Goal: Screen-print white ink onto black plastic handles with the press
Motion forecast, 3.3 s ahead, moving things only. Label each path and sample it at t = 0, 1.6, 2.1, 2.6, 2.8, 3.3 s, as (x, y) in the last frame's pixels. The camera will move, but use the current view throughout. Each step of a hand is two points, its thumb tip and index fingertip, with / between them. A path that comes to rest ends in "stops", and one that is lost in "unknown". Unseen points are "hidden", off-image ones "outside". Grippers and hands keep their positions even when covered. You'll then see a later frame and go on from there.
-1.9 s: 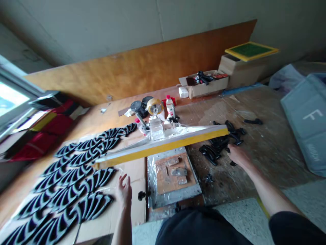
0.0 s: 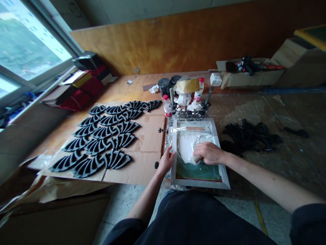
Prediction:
hinged screen-printing frame with yellow edge: (197, 153) (201, 119) (200, 135) (200, 154) (197, 152) (196, 152)
ink-covered squeegee: (197, 154) (188, 106) (188, 106) (188, 106) (190, 130) (192, 151)
black plastic handle: hidden (230, 148) (193, 151) hidden hidden hidden
right hand: (198, 155)/(194, 158) (229, 144)/(228, 144) (199, 150)/(194, 149) unknown

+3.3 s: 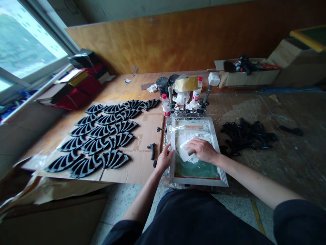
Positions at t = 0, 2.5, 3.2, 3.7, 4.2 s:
hinged screen-printing frame with yellow edge: (195, 151) (201, 152) (196, 151) (196, 152) (214, 121)
ink-covered squeegee: (191, 150) (189, 123) (196, 159) (192, 145) (189, 113)
left hand: (173, 150)/(171, 145) (168, 143)/(173, 141) (174, 154)/(172, 150) (173, 153)/(171, 148) (158, 121)/(167, 119)
right hand: (197, 152)/(191, 154) (222, 133)/(218, 132) (201, 156)/(194, 159) (191, 148)/(185, 145) (202, 141)/(205, 141)

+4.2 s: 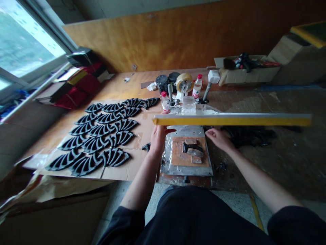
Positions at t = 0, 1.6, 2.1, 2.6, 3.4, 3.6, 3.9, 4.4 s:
hinged screen-printing frame with yellow edge: (214, 118) (217, 126) (210, 136) (205, 148) (196, 148) (196, 147) (197, 147) (217, 107)
ink-covered squeegee: (189, 105) (189, 105) (189, 105) (189, 105) (193, 150) (189, 149) (189, 134) hidden
left hand: (158, 117)/(167, 116) (163, 118)/(174, 123) (164, 124)/(172, 127) (168, 136)/(173, 137) (173, 149)/(171, 144) (174, 148)/(172, 144) (174, 147)/(171, 143) (162, 114)/(170, 114)
right hand: (202, 138)/(205, 138) (197, 148)/(190, 144) unknown

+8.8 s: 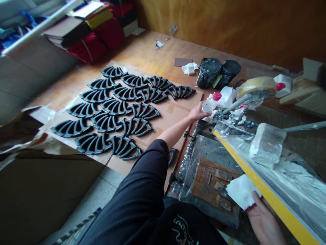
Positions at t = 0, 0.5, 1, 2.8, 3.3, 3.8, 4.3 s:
black plastic handle: hidden (155, 173) (155, 173) (155, 173) (155, 173) (155, 173) (148, 165)
clear solvent bottle with red cap: (210, 106) (204, 134) (196, 176) (189, 142) (208, 100) (209, 104) (209, 104)
white wiping cloth: hidden hidden (221, 186) (230, 196) (226, 192) (223, 189) (219, 194)

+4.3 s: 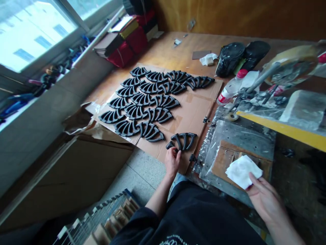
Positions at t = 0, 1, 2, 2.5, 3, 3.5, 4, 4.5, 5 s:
black plastic handle: (185, 140) (185, 140) (185, 140) (185, 140) (185, 140) (185, 140) (186, 138) (216, 172) (211, 171)
black plastic handle: (192, 140) (192, 140) (193, 138) (214, 174) (211, 172) (232, 166) hidden hidden hidden
white wiping cloth: (243, 171) (235, 168) (250, 175) (218, 166) (219, 166) (277, 195) (275, 187) (220, 163) (221, 167)
left hand: (179, 151)/(177, 149) (179, 146)/(177, 143) (194, 143)/(191, 143) (213, 179)/(212, 179) (213, 178)/(210, 178) (236, 175)/(232, 171) (189, 143)/(185, 140) (214, 176)/(214, 173) (214, 176)/(212, 176)
right hand: (248, 172)/(245, 167) (237, 168)/(235, 163) (255, 177)/(251, 172) (229, 173)/(219, 163) (228, 180)/(217, 167) (293, 201)/(271, 191) (287, 192)/(272, 182) (228, 169)/(219, 157) (229, 181)/(218, 168)

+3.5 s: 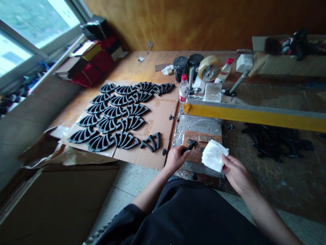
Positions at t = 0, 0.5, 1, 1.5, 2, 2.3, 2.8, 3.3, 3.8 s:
black plastic handle: (152, 142) (152, 142) (152, 142) (152, 142) (152, 142) (152, 142) (163, 140) (179, 159) (179, 158)
black plastic handle: (158, 140) (157, 137) (182, 157) (179, 157) (187, 148) hidden hidden hidden hidden
white wiping cloth: (214, 155) (214, 151) (181, 147) (184, 151) (199, 177) (199, 169) (198, 149) (182, 152) (183, 153)
left hand: (192, 152)/(190, 151) (161, 140)/(157, 139) (181, 160)/(181, 158) (181, 161)/(180, 162) (191, 153)/(190, 151) (183, 138)/(182, 135) (164, 146)/(163, 146) (180, 163)/(178, 165) (180, 163)/(179, 165)
right hand: (220, 155)/(213, 154) (218, 150)/(214, 149) (188, 150)/(180, 143) (191, 159)/(182, 152) (200, 173)/(194, 173) (203, 166)/(198, 166) (200, 148)/(197, 148) (189, 155)/(179, 148) (191, 161)/(181, 154)

